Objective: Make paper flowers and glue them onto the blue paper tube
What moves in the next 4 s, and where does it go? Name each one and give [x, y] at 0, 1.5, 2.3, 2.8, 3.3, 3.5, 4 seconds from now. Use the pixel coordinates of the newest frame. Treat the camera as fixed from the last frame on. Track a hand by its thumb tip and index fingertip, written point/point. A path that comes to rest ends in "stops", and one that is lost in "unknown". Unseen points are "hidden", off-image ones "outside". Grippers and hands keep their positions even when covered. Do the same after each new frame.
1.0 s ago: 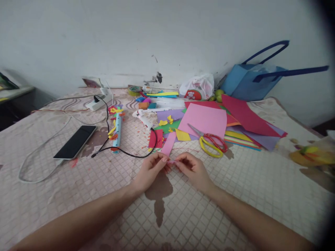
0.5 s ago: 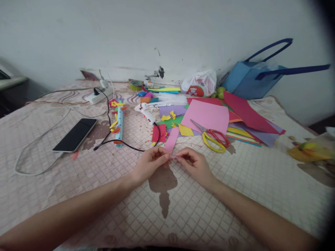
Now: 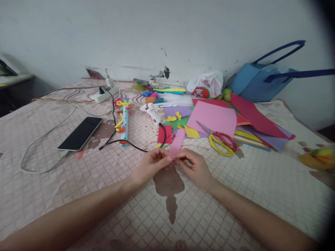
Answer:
right hand: [177, 160]/[174, 161] [181, 160]/[178, 159] [180, 162]/[177, 160] [182, 161]/[181, 160] [179, 165]/[177, 162] stops

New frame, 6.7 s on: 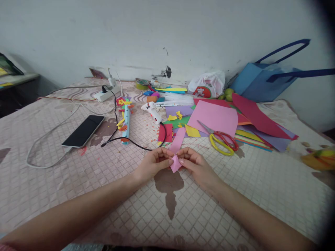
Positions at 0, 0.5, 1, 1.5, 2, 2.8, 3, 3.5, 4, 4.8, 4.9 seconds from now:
right hand: [180, 160]/[179, 156] [178, 164]/[179, 158] [178, 164]/[177, 162] [180, 164]/[177, 164] [180, 164]/[175, 164] [177, 166]/[175, 167] [178, 166]/[175, 165] [179, 166]/[174, 167] [178, 166]/[173, 166] [179, 165]/[175, 163] [180, 164]/[175, 164]

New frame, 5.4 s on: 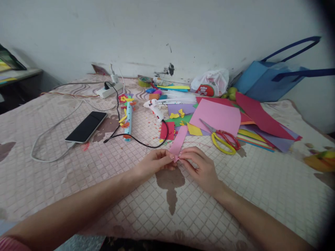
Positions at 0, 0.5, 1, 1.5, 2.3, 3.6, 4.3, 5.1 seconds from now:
left hand: [177, 157]/[175, 161] [177, 158]/[175, 161] [178, 159]/[176, 163] [178, 160]/[177, 162] [179, 162]/[178, 165] [179, 166]/[179, 165] [177, 163]/[177, 159] [175, 162]/[177, 163]

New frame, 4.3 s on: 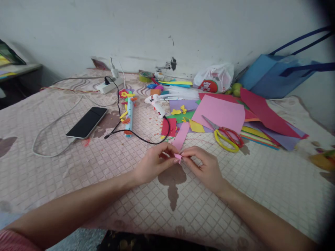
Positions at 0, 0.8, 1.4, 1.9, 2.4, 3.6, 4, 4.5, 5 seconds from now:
small folded pink paper: [178, 158] [178, 161] [178, 162] [177, 160] [178, 159] [179, 159] [181, 151] stops
left hand: [179, 160]/[179, 156] [176, 159]/[179, 159] [175, 159]/[178, 162] [181, 164]/[180, 160] [176, 160]/[178, 162] [179, 160]/[176, 164] [181, 154]/[177, 156] [188, 151]/[180, 154] [186, 153]/[180, 156]
right hand: [185, 158]/[182, 159] [183, 160]/[181, 162] [183, 161]/[181, 163] [183, 161]/[181, 163] [182, 161]/[181, 163] [179, 161]/[183, 166] [182, 151]/[184, 155] stops

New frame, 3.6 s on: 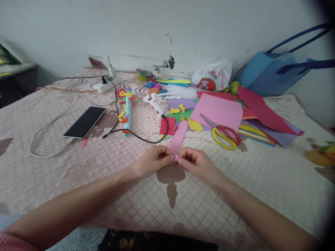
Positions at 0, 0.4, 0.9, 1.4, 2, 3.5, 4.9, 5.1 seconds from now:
small folded pink paper: [177, 158] [179, 149] stops
left hand: [177, 158]/[174, 162] [179, 152]/[176, 154] [186, 149]/[178, 153] [184, 151]/[178, 154] [184, 150]/[178, 153] [186, 152]/[180, 156] [184, 150]/[180, 153] [184, 150]/[180, 153]
right hand: [177, 159]/[181, 164] [180, 149]/[183, 154] [183, 147]/[184, 153] [182, 147]/[183, 155] [185, 146]/[184, 154] [183, 147]/[184, 152] [187, 151]/[182, 152] [188, 153]/[179, 153]

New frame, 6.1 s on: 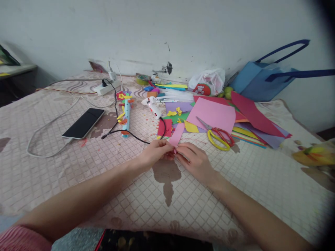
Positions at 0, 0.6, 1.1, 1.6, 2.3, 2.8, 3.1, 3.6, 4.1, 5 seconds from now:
small folded pink paper: [175, 151] [179, 148] [178, 150] [178, 151] [178, 151] [178, 149] [178, 152] [177, 152] [171, 143] [168, 130]
scissors with red and yellow handles: [215, 134] [215, 134] [215, 134] [215, 134] [215, 134] [215, 134] [215, 134] [215, 134] [213, 131] [193, 144]
left hand: [178, 147]/[175, 152] [180, 149]/[177, 150] [178, 147]/[176, 153] [178, 151]/[174, 154] [179, 150]/[175, 152] [178, 150]/[175, 152] [180, 151]/[176, 155] [180, 152]/[175, 156] [176, 141]/[170, 147] [168, 130]/[165, 135]
right hand: [179, 155]/[174, 153] [180, 149]/[179, 151] [182, 148]/[182, 153] [184, 145]/[181, 149] [180, 151]/[180, 152] [181, 149]/[179, 152] [180, 150]/[181, 156] [178, 151]/[181, 156] [213, 135]/[222, 134] [186, 150]/[189, 151]

